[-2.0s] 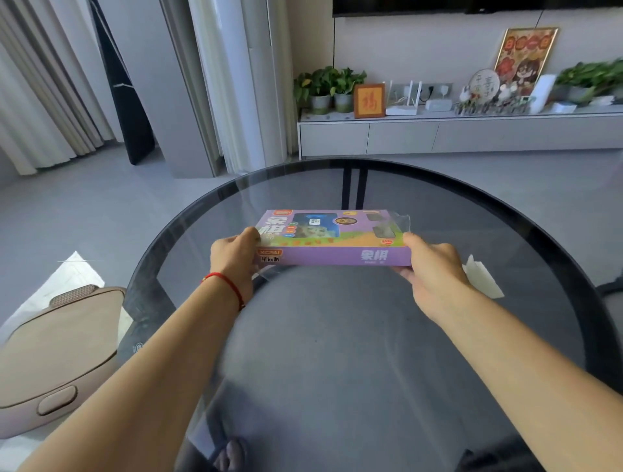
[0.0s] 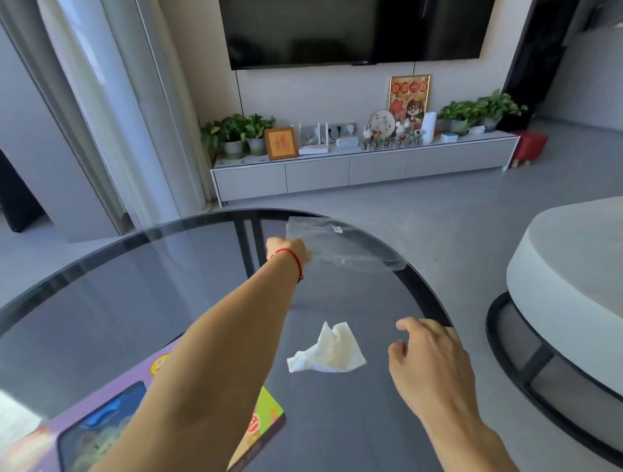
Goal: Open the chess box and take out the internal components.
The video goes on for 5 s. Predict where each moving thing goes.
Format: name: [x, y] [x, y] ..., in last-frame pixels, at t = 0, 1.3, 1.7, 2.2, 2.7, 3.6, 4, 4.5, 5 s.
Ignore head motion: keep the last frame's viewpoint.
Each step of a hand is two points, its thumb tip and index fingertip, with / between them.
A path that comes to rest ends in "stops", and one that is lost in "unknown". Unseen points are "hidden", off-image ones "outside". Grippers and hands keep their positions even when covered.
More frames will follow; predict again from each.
purple cardboard chess box: [146, 414] [155, 392] [161, 386] [148, 400] [132, 378] [133, 392] [126, 392] [120, 387] [38, 354]
crumpled white tissue: [330, 351] [368, 302] [371, 281] [381, 283] stops
clear plastic packaging tray: hidden hidden hidden hidden hidden hidden hidden [278, 371] [258, 380]
blue chess case with clear lid: [105, 433] [130, 377] [141, 370] [133, 385] [126, 366] [126, 375] [131, 372] [211, 370] [241, 377]
curly metal ring puzzle: hidden [195, 342] [211, 338] [191, 359] [192, 347] [187, 358] [194, 352] [253, 369] [282, 382]
triangular metal wire puzzle: hidden [228, 376] [231, 379] [212, 402] [201, 411] [198, 415] [203, 411] [289, 407] [319, 416]
white chessboard sheet with red grid: hidden hidden hidden hidden hidden hidden hidden [255, 365] [281, 375]
left hand: [302, 254]/[285, 238] [191, 453]/[213, 382] [181, 451]/[210, 385] [54, 406]/[60, 417] [2, 380]/[19, 361] [13, 378]/[31, 366] [11, 379]/[31, 366] outside/[0, 383] outside
right hand: [402, 333]/[399, 312] [381, 321]/[376, 298] [373, 304]/[380, 287] [234, 378]/[241, 391] [231, 356]/[222, 367] [238, 350]/[218, 342] [212, 359]/[217, 372] [271, 369]/[291, 372] [307, 368]/[332, 382]

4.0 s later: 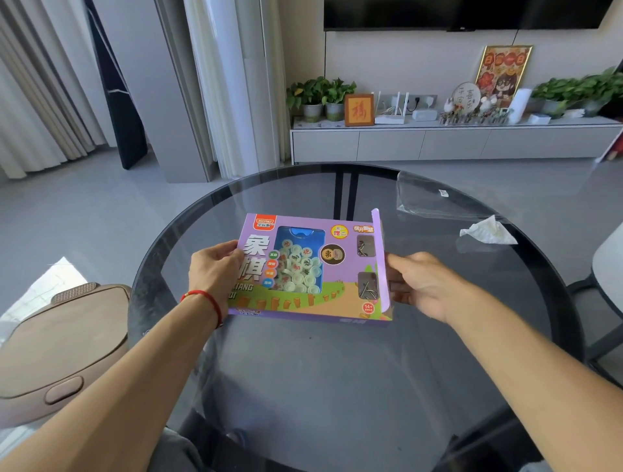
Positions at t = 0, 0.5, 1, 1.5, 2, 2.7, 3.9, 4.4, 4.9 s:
purple cardboard chess box: [308, 268] [292, 269] [233, 238] [336, 162] [355, 170] [363, 173] stops
clear plastic packaging tray: hidden [401, 282] [386, 285] [379, 291] [379, 291] [345, 295] [300, 302] stops
blue chess case with clear lid: [298, 261] [350, 272] [375, 280] [373, 284] [373, 284] [340, 287] [420, 291] [414, 315] [414, 315]
small white printed slip: hidden hidden hidden hidden hidden hidden [308, 286] [307, 294] [415, 220]
curly metal ring puzzle: [365, 245] [416, 259] [444, 267] [331, 339] stops
triangular metal wire puzzle: [368, 286] [422, 300] [449, 308] [444, 314] [444, 314] [406, 330] [274, 350] stops
white chessboard sheet with red grid: hidden [391, 271] [413, 279] [414, 278] [414, 278] [376, 307] [434, 320] [436, 348] [436, 348]
left hand: [240, 244]/[244, 241] [220, 253]/[223, 249] [156, 233]/[159, 234] [327, 190]/[316, 180] [351, 181]/[346, 185] [314, 294]/[302, 272] [278, 251]/[275, 242] [319, 304]/[311, 266] [409, 208]/[404, 205]
right hand: [372, 255]/[372, 266] [408, 272]/[419, 280] [440, 275]/[457, 290] [439, 259]/[435, 250] [435, 265]/[427, 247] [349, 264]/[351, 252] [427, 271]/[435, 283] [433, 288]/[448, 296] [483, 277]/[484, 288]

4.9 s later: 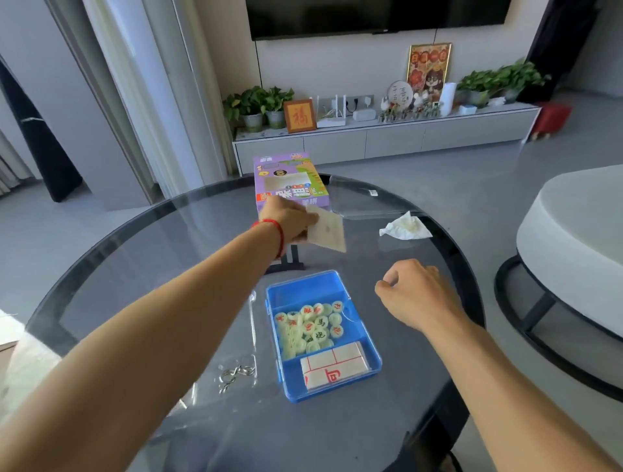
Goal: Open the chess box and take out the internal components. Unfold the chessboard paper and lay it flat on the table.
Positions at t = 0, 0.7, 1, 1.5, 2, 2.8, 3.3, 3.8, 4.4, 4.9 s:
small white printed slip: [325, 229] [352, 235] stops
curly metal ring puzzle: [235, 375] [235, 375] [235, 375] [235, 375] [234, 366] [398, 251] [400, 246] stops
triangular metal wire puzzle: [182, 401] [182, 401] [182, 401] [182, 401] [182, 401] [182, 401] [182, 401] [182, 401] [146, 393] [229, 272]
left hand: [317, 218]/[312, 215] [325, 219]/[321, 220] [249, 248]/[270, 246] [177, 338]/[193, 335] [172, 339]/[199, 330] [220, 335]/[232, 328] [183, 339]/[221, 326] [142, 350]/[184, 320] [128, 341]/[163, 309] [131, 338]/[167, 314]
right hand: [386, 279]/[390, 290] [379, 277]/[380, 282] [305, 303]/[300, 302] [212, 391]/[220, 366] [212, 364]/[218, 369] [409, 259]/[409, 265] [312, 284]/[298, 288] [155, 411]/[153, 385] [121, 410]/[132, 389] [224, 276]/[223, 278]

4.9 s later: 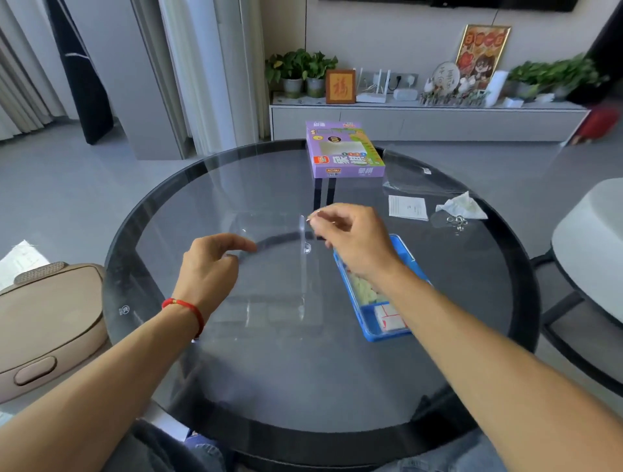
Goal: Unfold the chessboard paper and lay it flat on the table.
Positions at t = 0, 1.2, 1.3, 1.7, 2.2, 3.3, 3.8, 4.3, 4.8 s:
clear plastic packaging tray: [268, 272] [250, 186] [258, 172] [279, 151] stops
blue chess case with clear lid: [383, 289] [388, 287] [385, 280] [370, 268] [345, 265] [326, 263] [321, 247] [246, 216] [236, 213]
triangular metal wire puzzle: [311, 220] [432, 224] stops
white chessboard sheet with red grid: [392, 317] [407, 314] [405, 308] [370, 299] [348, 294] [338, 288] [323, 263] [340, 224] [341, 241]
left hand: [221, 266]/[254, 250] [272, 214]/[273, 196] [273, 199]/[279, 180] [283, 175]/[293, 154] [332, 247]/[330, 229] [357, 281]/[321, 229] [237, 247]/[239, 237] [167, 248]/[182, 246] [192, 227]/[174, 218]
right hand: [313, 221]/[310, 223] [360, 261]/[358, 241] [358, 266]/[355, 238] [348, 261]/[350, 247] [379, 225]/[371, 221] [363, 254]/[357, 256] [300, 235]/[317, 249] [343, 214]/[348, 216] [338, 213]/[371, 234]

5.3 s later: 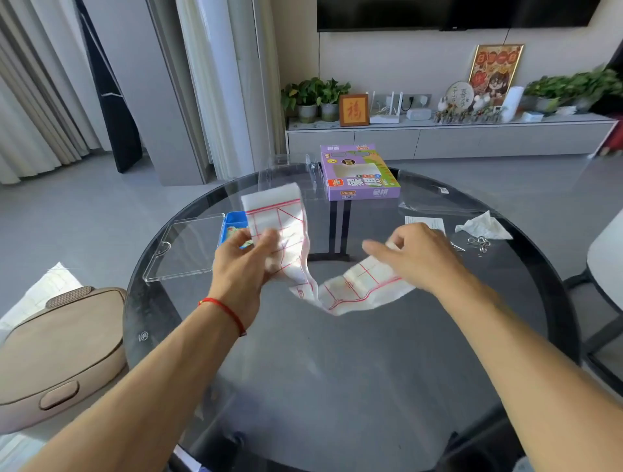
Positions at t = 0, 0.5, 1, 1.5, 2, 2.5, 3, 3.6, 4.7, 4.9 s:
white chessboard sheet with red grid: [321, 287] [302, 254] [329, 262] [331, 250] [347, 300] [351, 184] [376, 338] [357, 326] [350, 315] [351, 314]
left hand: [278, 234]/[280, 231] [279, 217]/[269, 223] [317, 235]/[315, 234] [292, 250]/[292, 242] [305, 257]/[296, 252] [272, 213]/[277, 200] [284, 340]/[296, 350] [243, 278]/[242, 249] [336, 328]/[345, 292] [337, 329]/[348, 293]
right hand: [370, 242]/[399, 262] [303, 260]/[329, 279] [313, 246]/[347, 267] [348, 246]/[357, 265] [387, 251]/[406, 268] [457, 198]/[447, 196] [451, 323]/[447, 339] [329, 334]/[332, 282] [414, 242]/[421, 233] [414, 241]/[419, 231]

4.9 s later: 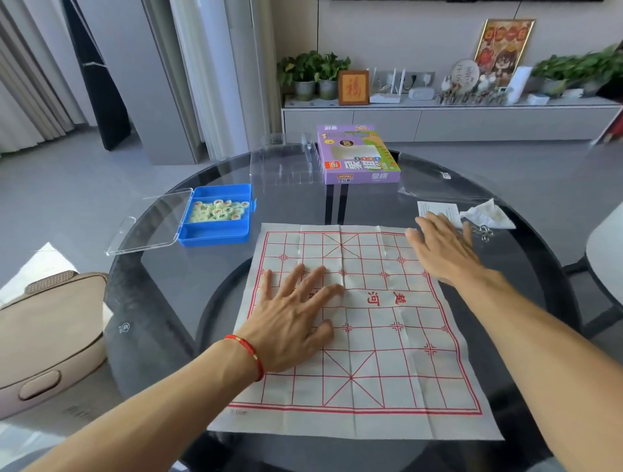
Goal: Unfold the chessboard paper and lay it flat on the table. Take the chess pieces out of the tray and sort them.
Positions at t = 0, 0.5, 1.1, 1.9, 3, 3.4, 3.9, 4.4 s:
pair of pale round chess pieces: hidden hidden hidden [214, 214] [206, 288] [211, 285] stops
left hand: [331, 322]/[343, 284] [337, 316]/[335, 277] [204, 253]/[192, 223] [194, 250]/[187, 226] [188, 253]/[185, 227] [186, 253]/[187, 229] [185, 253]/[185, 225] [217, 280]/[205, 263]
right hand: [413, 229]/[419, 218] [345, 278]/[340, 245] [253, 241]/[250, 223] [217, 216]/[206, 209] [203, 284]/[199, 287] [211, 244]/[214, 247] [238, 217]/[233, 206] [237, 217]/[236, 208]

